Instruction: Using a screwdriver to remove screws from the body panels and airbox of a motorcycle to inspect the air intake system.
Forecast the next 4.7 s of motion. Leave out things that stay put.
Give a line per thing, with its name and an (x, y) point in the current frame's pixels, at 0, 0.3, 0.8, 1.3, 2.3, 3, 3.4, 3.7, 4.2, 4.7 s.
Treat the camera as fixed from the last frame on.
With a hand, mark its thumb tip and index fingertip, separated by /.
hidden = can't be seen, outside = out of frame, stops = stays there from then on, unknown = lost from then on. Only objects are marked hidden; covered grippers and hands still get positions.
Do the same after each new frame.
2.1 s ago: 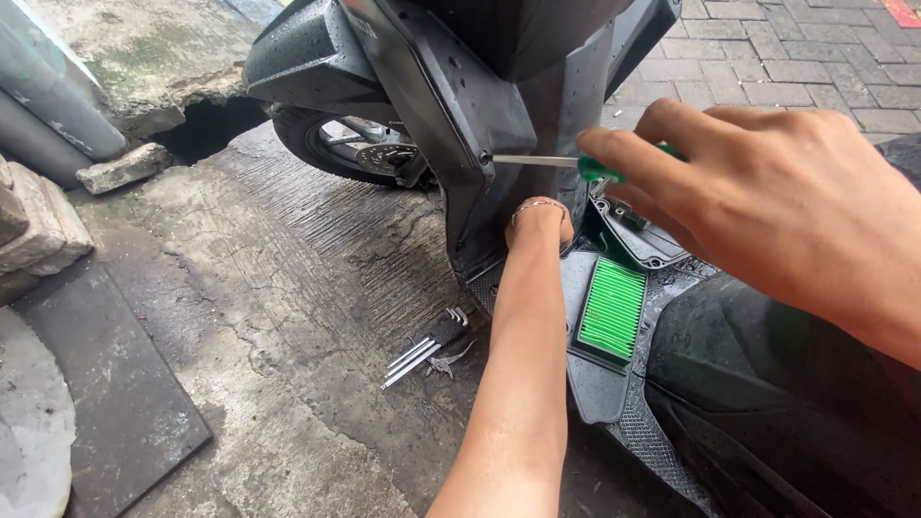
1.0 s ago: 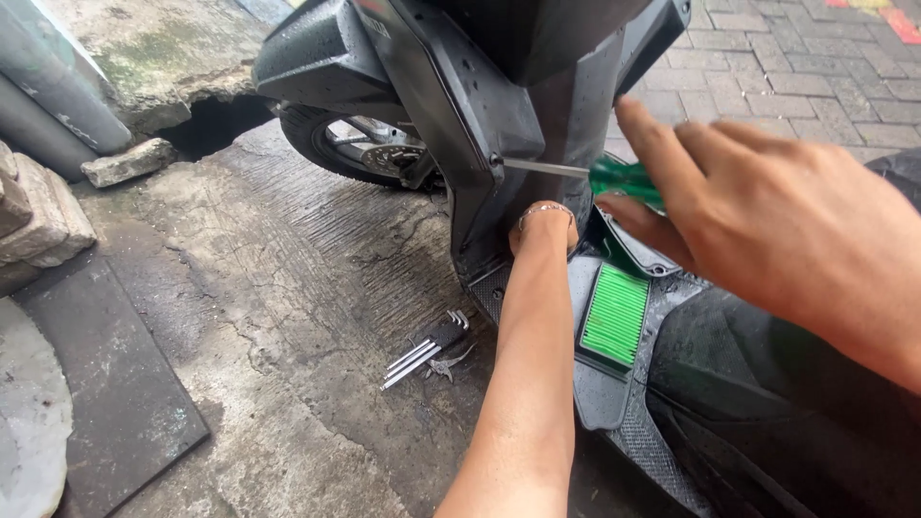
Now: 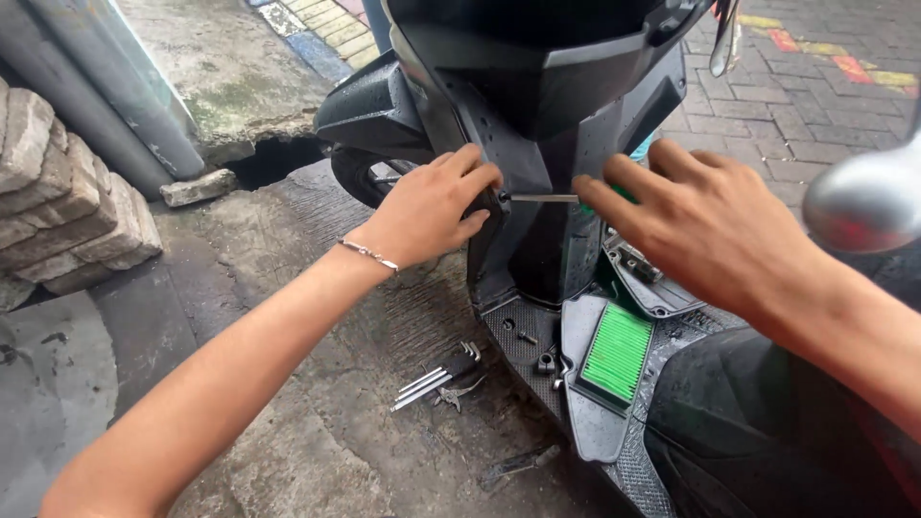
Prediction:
left hand: (483, 214)/(491, 193) (495, 203)/(502, 194) (500, 196)/(503, 196) (502, 201)/(502, 195) (496, 202)/(498, 197) (488, 197)/(498, 196) (487, 196)/(498, 195) (491, 200)/(498, 193) (508, 205)/(500, 193) (490, 208)/(503, 194)
right hand: (640, 212)/(590, 182) (615, 209)/(579, 200) (608, 208)/(593, 212) (620, 210)/(608, 165) (625, 207)/(590, 195) (608, 201)/(594, 163) (612, 184)/(576, 180) (607, 191)/(584, 150) (605, 200)/(627, 136) (637, 199)/(612, 158)

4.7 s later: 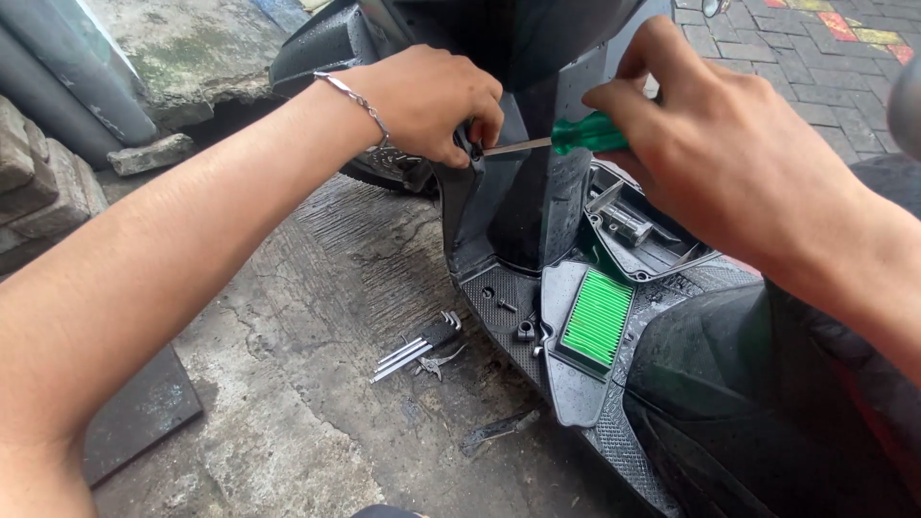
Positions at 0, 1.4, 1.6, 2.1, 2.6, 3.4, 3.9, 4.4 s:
green-handled screwdriver: (563, 138) (548, 162) (551, 158) (544, 131) (562, 143) (563, 141) (538, 152) (710, 123)
left hand: (464, 166)/(479, 150) (464, 156)/(475, 148) (465, 154)/(474, 144) (458, 157)/(471, 146) (463, 155)/(456, 145) (458, 147)/(463, 148) (461, 155)/(466, 151) unknown
right hand: (625, 148)/(599, 101) (584, 147)/(534, 143) (568, 177)/(563, 118) (562, 121)/(571, 145) (589, 141)/(596, 106) (598, 144)/(578, 96) (561, 166)/(561, 176) (757, 113)/(713, 94)

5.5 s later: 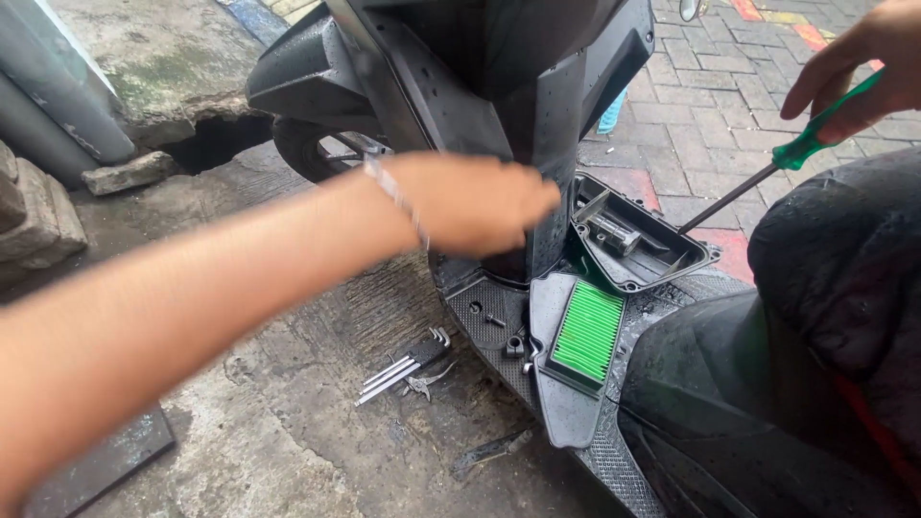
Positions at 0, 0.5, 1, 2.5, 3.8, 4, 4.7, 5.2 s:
green-handled screwdriver: (786, 157) (754, 136) (720, 114) (407, 35) (385, 36) (380, 32) (371, 31) (379, 22)
left hand: (509, 255)/(511, 243) (470, 302)/(471, 297) (538, 387)/(532, 378) outside outside outside outside outside

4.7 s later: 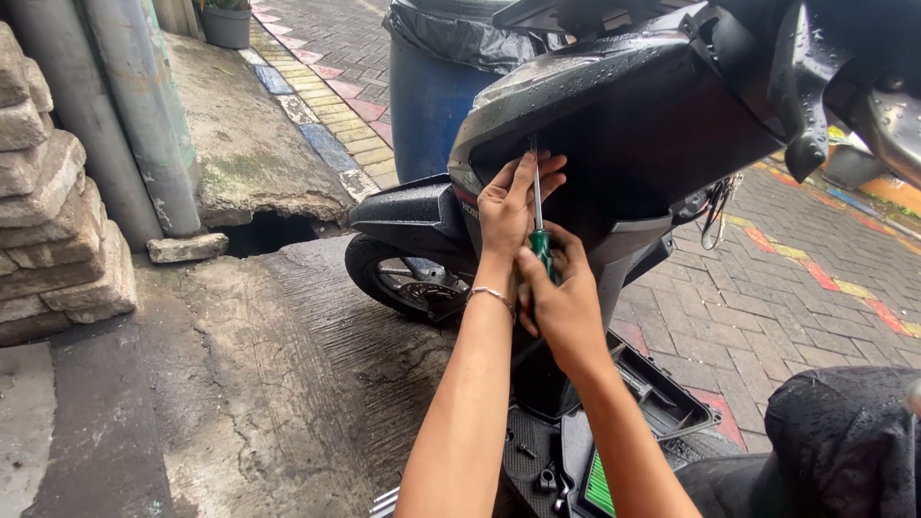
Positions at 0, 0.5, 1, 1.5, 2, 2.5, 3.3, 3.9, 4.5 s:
green-handled screwdriver: (540, 239) (546, 236) (544, 241) (536, 238) (536, 236) (539, 232) (586, 248) (556, 249) (562, 251)
left hand: (531, 155)/(543, 152) (540, 157)/(549, 151) (539, 156)/(551, 152) (537, 163)/(552, 159) (535, 158)/(552, 159) (535, 154)/(558, 155) (579, 182)/(569, 178) (541, 150)/(560, 158) (524, 148)/(533, 161)
right hand: (531, 248)/(538, 233) (541, 254)/(534, 248) (561, 253)/(532, 257) (539, 248)/(523, 259) (546, 245)/(515, 246) (543, 239)/(517, 244) (552, 259)/(553, 258) (561, 262)/(539, 261) (575, 279)/(552, 284)

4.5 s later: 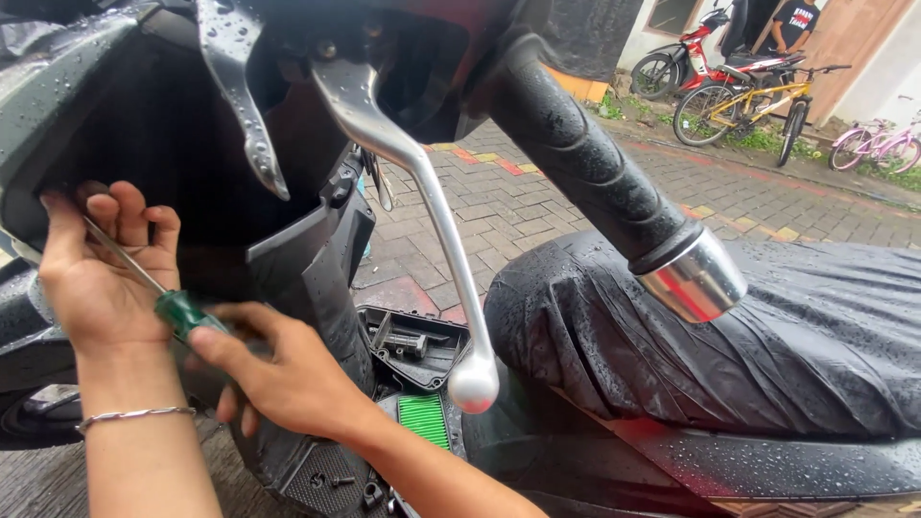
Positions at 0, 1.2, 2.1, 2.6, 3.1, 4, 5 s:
green-handled screwdriver: (174, 307) (172, 296) (169, 284) (135, 308) (148, 304) (178, 292) (142, 314)
left hand: (53, 187)/(84, 198) (54, 175)/(106, 164) (48, 176)/(77, 169) (57, 180)/(104, 176) (73, 197)/(124, 182) (92, 194)/(121, 187) (66, 189)/(104, 177)
right hand: (203, 335)/(195, 346) (194, 332)/(173, 328) (191, 346)/(185, 273) (190, 333)/(185, 339) (193, 331)/(175, 325) (199, 350)/(212, 302) (164, 365)/(179, 324)

